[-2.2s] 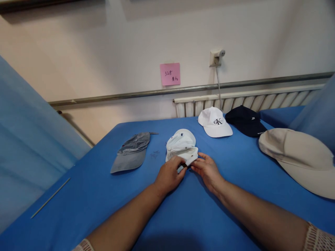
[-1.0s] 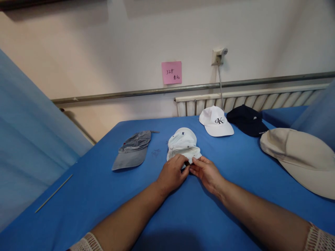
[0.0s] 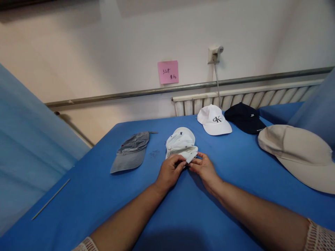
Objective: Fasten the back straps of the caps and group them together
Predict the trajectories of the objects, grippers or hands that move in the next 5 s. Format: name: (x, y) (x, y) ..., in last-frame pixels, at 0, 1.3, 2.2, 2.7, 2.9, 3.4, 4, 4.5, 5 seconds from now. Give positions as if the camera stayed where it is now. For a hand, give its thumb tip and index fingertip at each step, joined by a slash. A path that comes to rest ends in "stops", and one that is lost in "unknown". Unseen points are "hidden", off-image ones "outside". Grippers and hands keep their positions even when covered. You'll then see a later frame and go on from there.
left hand: (185, 163)/(186, 162) (185, 165)/(186, 156) (186, 163)/(186, 156) (179, 156)/(180, 161) (178, 154)/(179, 160) (182, 161)/(181, 161) (183, 166)/(186, 162) (182, 163)/(182, 153) (184, 163)/(180, 162)
right hand: (188, 163)/(195, 153) (187, 163)/(194, 154) (188, 166)/(188, 155) (188, 160)/(185, 157) (186, 167)/(185, 155) (191, 160)/(187, 160) stops

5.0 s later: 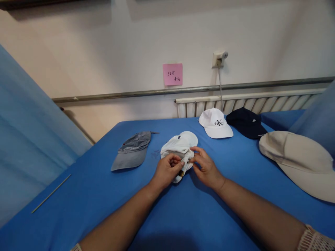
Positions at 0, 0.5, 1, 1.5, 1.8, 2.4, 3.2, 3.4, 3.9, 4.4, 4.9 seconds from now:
pale blue cap with dark logo: (180, 149) (178, 151) (179, 152) (180, 151) (182, 148) (183, 152) (183, 151) (183, 151) (183, 151) (185, 151) (188, 157)
left hand: (186, 163)/(181, 163) (184, 163)/(180, 169) (183, 164)/(177, 171) (187, 163)/(181, 166) (188, 166)/(183, 162) (182, 161)/(182, 162) (183, 162)/(183, 163) (182, 161)/(182, 162) (182, 163)/(183, 161) (189, 175)/(193, 177) (174, 156)/(175, 153)
right hand: (195, 164)/(189, 164) (194, 165)/(187, 165) (193, 167)/(184, 166) (195, 164)/(188, 162) (196, 162)/(190, 160) (190, 163)/(189, 164) (194, 165)/(190, 160) (197, 163)/(193, 161) (191, 167)/(191, 165) (203, 158)/(200, 158) (208, 157)/(204, 159)

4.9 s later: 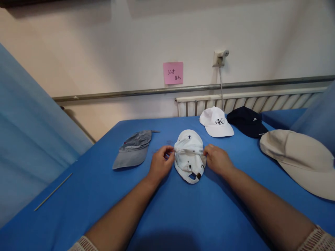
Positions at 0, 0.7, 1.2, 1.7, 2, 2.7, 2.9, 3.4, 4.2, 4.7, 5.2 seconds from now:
pale blue cap with dark logo: (189, 155) (188, 161) (185, 157) (185, 158) (186, 162) (186, 168) (187, 169) (182, 168) (184, 173) (176, 177) (177, 179)
left hand: (175, 155)/(175, 151) (182, 167)/(184, 164) (170, 153)/(167, 152) (165, 157)/(164, 156) (172, 163)/(171, 159) (176, 157)/(173, 157) (180, 160)/(177, 163) (175, 155)/(173, 160) (175, 158)/(175, 161) (160, 149)/(160, 148) (168, 160)/(170, 158)
right hand: (209, 156)/(204, 157) (195, 166)/(195, 166) (203, 154)/(205, 156) (204, 155)/(206, 158) (199, 158)/(202, 161) (197, 158)/(202, 167) (196, 166)/(198, 164) (190, 181)/(187, 184) (198, 155)/(196, 154) (189, 180)/(186, 182) (193, 163)/(191, 161)

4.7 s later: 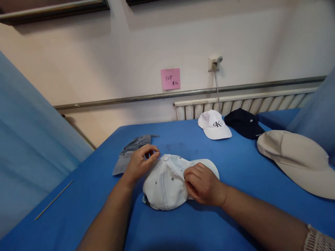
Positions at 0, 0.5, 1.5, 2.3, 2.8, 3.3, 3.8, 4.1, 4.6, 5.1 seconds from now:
pale blue cap with dark logo: (175, 181) (177, 184) (180, 178) (180, 181) (216, 166) (251, 160) (253, 162) (251, 162) (256, 166) (256, 166)
left hand: (160, 154)/(160, 153) (167, 165)/(169, 163) (159, 153)/(161, 149) (164, 156)/(163, 152) (164, 156)/(164, 154) (171, 163)/(172, 164) (173, 164)/(174, 164) (173, 164)/(175, 163) (173, 165)/(175, 165) (144, 155)/(138, 151)
right hand: (188, 184)/(185, 186) (192, 167)/(190, 165) (201, 161)/(207, 165) (205, 175)/(207, 170) (253, 180)/(250, 173) (286, 184)/(289, 182) (288, 185)/(291, 182) (287, 187)/(289, 185) (276, 199)/(285, 188) (187, 163)/(186, 162)

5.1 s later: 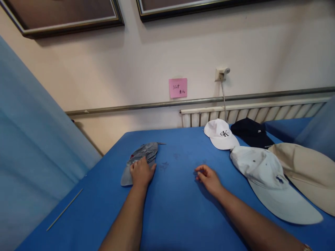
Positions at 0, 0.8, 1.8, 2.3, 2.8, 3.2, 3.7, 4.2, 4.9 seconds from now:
grey cap: (140, 159) (192, 170) (187, 164) (195, 163) (197, 164) (196, 165) (196, 169) (196, 169) (199, 167)
left hand: (154, 163)/(147, 159) (167, 167)/(172, 164) (179, 161)/(180, 163) (186, 161)/(186, 154) (183, 159)/(186, 159) (183, 156)/(183, 161) (181, 157)/(180, 159) (181, 160)/(182, 155) (196, 170)/(196, 162)
right hand: (197, 173)/(196, 171) (217, 161)/(217, 155) (208, 167)/(205, 162) (206, 161)/(205, 161) (209, 159)/(207, 159) (208, 160)/(205, 161) (207, 159)/(206, 165) (207, 160)/(207, 158) (204, 166)/(202, 167)

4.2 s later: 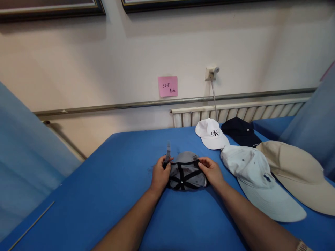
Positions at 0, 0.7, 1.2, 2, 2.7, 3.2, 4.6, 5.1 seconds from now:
left hand: (170, 163)/(171, 158) (185, 174)/(186, 166) (185, 172)/(188, 172) (186, 173)/(189, 175) (187, 174)/(190, 170) (187, 174)/(191, 174) (191, 183)/(188, 182) (179, 159)/(178, 162)
right hand: (197, 162)/(197, 160) (194, 169)/(192, 171) (193, 170)/(190, 174) (190, 173)/(188, 176) (191, 172)/(192, 175) (190, 174)/(188, 177) (191, 176)/(188, 173) (194, 171)/(191, 167)

